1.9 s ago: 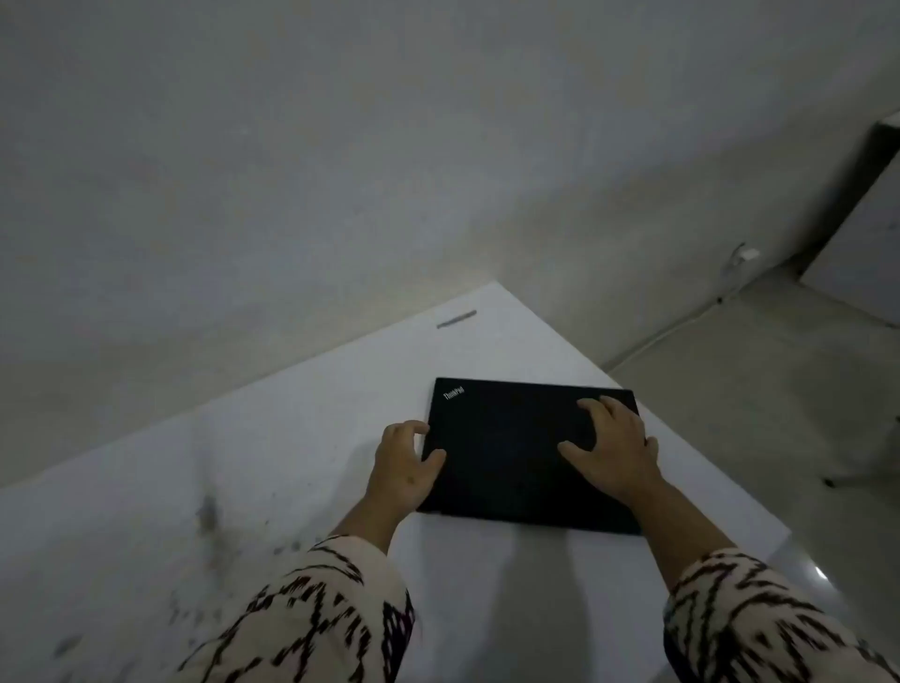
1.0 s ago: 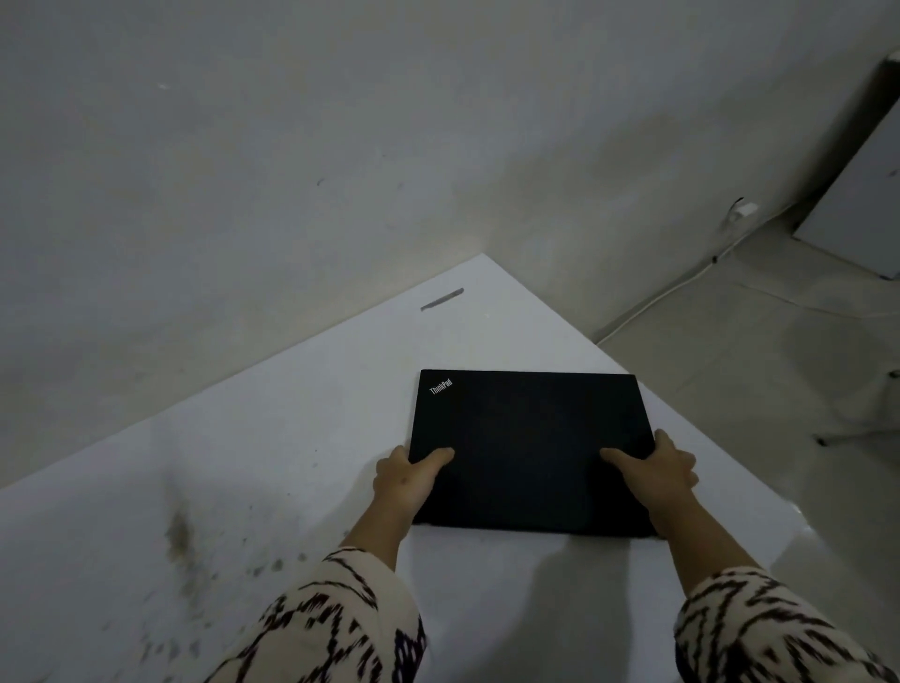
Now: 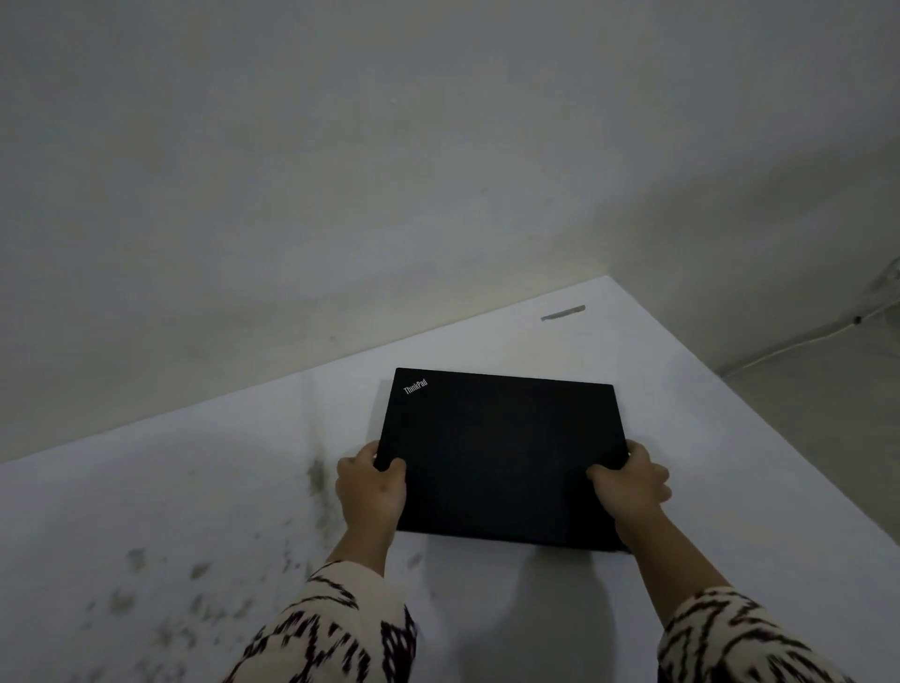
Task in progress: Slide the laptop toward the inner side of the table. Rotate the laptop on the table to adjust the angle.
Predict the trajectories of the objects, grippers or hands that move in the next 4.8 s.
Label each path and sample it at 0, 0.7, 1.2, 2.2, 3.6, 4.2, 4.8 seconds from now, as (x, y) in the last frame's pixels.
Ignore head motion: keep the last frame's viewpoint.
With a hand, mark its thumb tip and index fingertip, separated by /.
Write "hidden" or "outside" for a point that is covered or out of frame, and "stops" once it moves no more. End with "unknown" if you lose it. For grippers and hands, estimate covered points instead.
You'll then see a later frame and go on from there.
black ThinkPad laptop: (503, 455) (312, 501) (300, 509) (297, 517) (315, 584) (327, 560) (321, 565)
left hand: (395, 458)/(392, 444) (190, 550)/(186, 542) (180, 567)/(176, 561) (205, 558)/(177, 568) (243, 610)/(169, 610) (309, 583)/(240, 576) (282, 556)/(232, 533)
right hand: (598, 471)/(616, 450) (395, 469)/(424, 446) (377, 476)/(409, 449) (364, 473)/(420, 446) (364, 539)/(418, 483) (359, 503)/(405, 463) (366, 525)/(418, 511)

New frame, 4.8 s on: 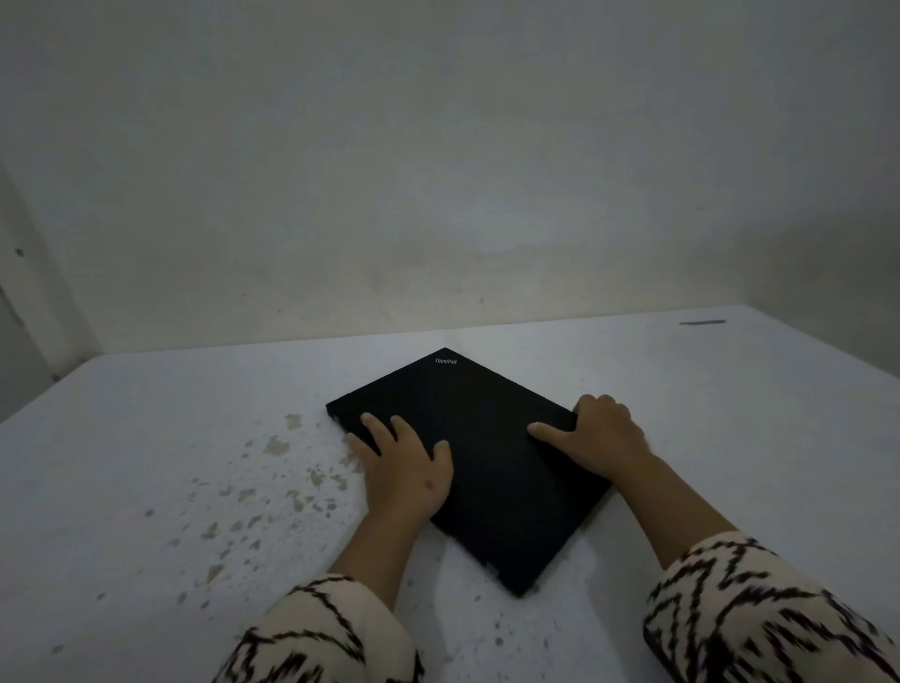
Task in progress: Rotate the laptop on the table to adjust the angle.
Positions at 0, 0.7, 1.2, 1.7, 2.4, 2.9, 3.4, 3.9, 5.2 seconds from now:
black ThinkPad laptop: (478, 448) (445, 463) (445, 452) (434, 451) (411, 458) (417, 456) (422, 462) (416, 457) (429, 449)
left hand: (438, 435)/(388, 413) (409, 434)/(371, 402) (501, 586)/(416, 441) (430, 580)/(388, 443) (361, 562)/(346, 463) (410, 501)/(355, 454) (407, 501)/(363, 448) (384, 494)/(368, 438) (443, 563)/(372, 460)
right hand: (526, 422)/(576, 428) (513, 451)/(552, 462) (499, 437)/(532, 449) (494, 447)/(531, 450) (432, 462)/(490, 417) (450, 400)/(487, 372) (460, 383)/(488, 381) (487, 386)/(518, 386) (534, 418)/(546, 433)

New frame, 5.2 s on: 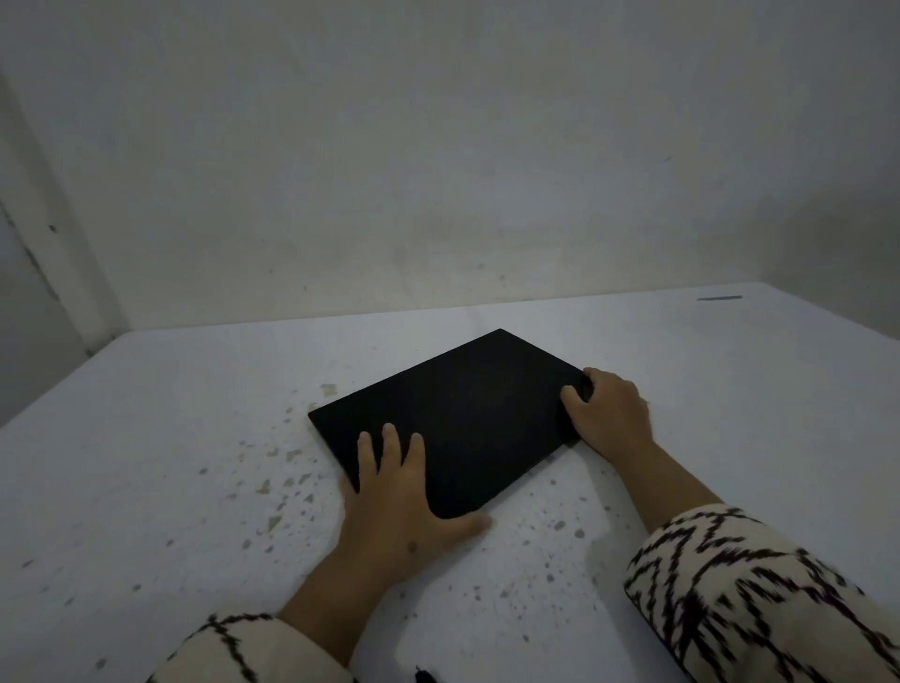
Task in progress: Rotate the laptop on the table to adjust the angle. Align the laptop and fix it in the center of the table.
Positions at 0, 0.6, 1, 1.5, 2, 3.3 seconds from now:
black ThinkPad laptop: (467, 413) (463, 400) (460, 393) (454, 373) (453, 343) (452, 327)
left hand: (489, 514)/(413, 422) (425, 484)/(392, 392) (407, 466)/(371, 380) (400, 429)/(395, 397) (400, 386)/(395, 364) (411, 367)/(403, 341)
right hand: (566, 383)/(578, 399) (573, 409)/(590, 424) (513, 433)/(566, 376) (498, 411)/(549, 366) (489, 374)/(535, 338) (480, 340)/(513, 321)

